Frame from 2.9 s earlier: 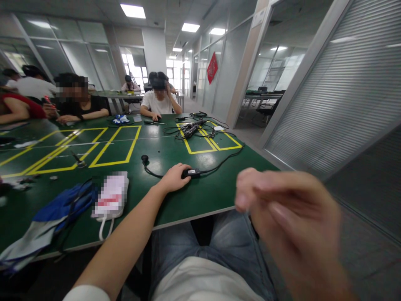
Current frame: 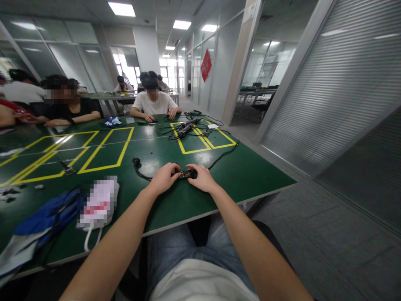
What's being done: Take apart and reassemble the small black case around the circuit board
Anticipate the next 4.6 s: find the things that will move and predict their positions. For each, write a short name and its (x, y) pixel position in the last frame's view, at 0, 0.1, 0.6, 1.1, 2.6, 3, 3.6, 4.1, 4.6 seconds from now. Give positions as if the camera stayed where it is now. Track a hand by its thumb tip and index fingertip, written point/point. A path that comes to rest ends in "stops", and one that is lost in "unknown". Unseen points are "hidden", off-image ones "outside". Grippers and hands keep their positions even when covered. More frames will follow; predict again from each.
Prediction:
black case cover with white label: (177, 166) (177, 166) (177, 166) (177, 166) (184, 173) (184, 172) (185, 169) (172, 166) (177, 167)
left hand: (179, 173)/(180, 172) (179, 174)/(178, 175) (173, 176)/(178, 176) (174, 176)/(178, 177) (181, 177)/(185, 170) (181, 177)/(185, 170) (180, 169)/(183, 166) (172, 168)/(172, 166) (182, 174)/(175, 175)
right hand: (189, 180)/(184, 167) (189, 180)/(184, 168) (196, 175)/(188, 173) (195, 175)/(187, 173) (190, 170)/(187, 169) (189, 170)/(187, 169) (185, 176)/(188, 163) stops

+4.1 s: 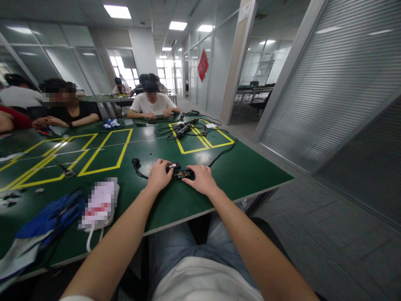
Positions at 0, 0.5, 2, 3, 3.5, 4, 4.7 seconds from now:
left hand: (172, 169)/(172, 166) (181, 174)/(175, 175) (178, 168)/(179, 170) (176, 166)/(176, 168) (176, 167)/(176, 168) (176, 167)/(177, 168) (179, 172)/(180, 174)

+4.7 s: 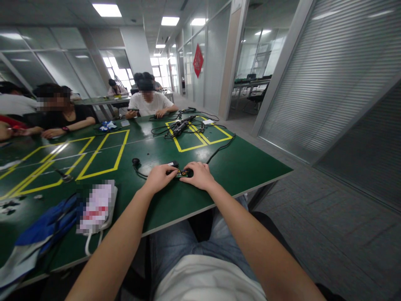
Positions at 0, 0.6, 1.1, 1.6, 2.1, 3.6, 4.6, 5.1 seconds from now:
right hand: (178, 179)/(182, 172) (179, 179)/(182, 171) (184, 177)/(183, 170) (190, 176)/(187, 172) (191, 174)/(187, 172) (192, 173)/(189, 174) (192, 172)/(188, 173) (185, 177)/(184, 164)

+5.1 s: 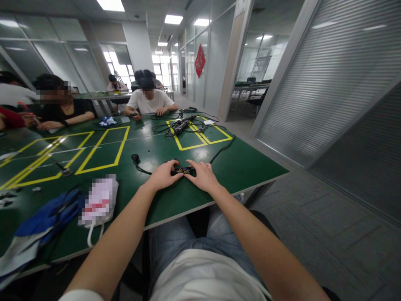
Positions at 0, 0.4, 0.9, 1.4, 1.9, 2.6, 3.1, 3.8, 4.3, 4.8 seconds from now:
left hand: (182, 174)/(180, 166) (183, 174)/(184, 167) (183, 172)/(183, 169) (175, 172)/(180, 168) (176, 172)/(175, 174) (175, 172)/(174, 174) (173, 172)/(174, 174) (172, 173)/(172, 175) (175, 165)/(180, 165) (173, 171)/(178, 170)
right hand: (185, 175)/(185, 162) (185, 174)/(184, 163) (184, 175)/(185, 164) (191, 171)/(187, 171) (191, 170)/(188, 171) (191, 169)/(189, 171) (191, 169)/(190, 171) (185, 175)/(184, 164) stops

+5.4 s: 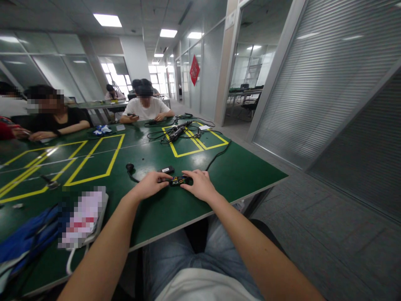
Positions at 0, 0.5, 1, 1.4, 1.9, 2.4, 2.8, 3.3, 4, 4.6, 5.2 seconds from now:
left hand: (168, 183)/(173, 180) (168, 182)/(170, 182) (169, 181)/(170, 181) (177, 181)/(177, 174) (177, 181)/(178, 173) (177, 181)/(178, 177) (167, 183)/(174, 172) (167, 181)/(171, 180) (166, 181)/(171, 180) (166, 182)/(171, 181) (178, 185)/(179, 175)
right hand: (181, 185)/(181, 173) (186, 181)/(184, 178) (188, 179)/(185, 180) (182, 184)/(182, 172) (182, 185)/(181, 168) (182, 185)/(181, 170) (188, 182)/(184, 178) (190, 180)/(185, 179) (190, 180)/(185, 180) (189, 181)/(185, 178) (183, 184)/(181, 167)

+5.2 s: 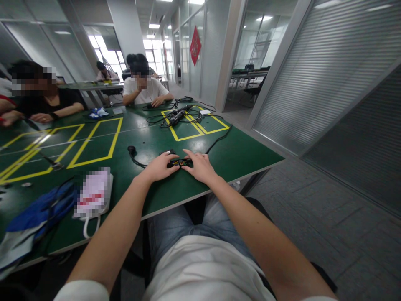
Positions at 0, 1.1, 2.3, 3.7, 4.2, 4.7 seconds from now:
left hand: (178, 167)/(179, 158) (176, 164)/(178, 160) (167, 166)/(171, 163) (174, 162)/(174, 160) (168, 165)/(169, 165) (168, 163)/(171, 163)
right hand: (183, 167)/(181, 151) (183, 167)/(182, 158) (184, 166)/(183, 159) (184, 166)/(182, 160) (190, 162)/(183, 163) (187, 168)/(182, 158)

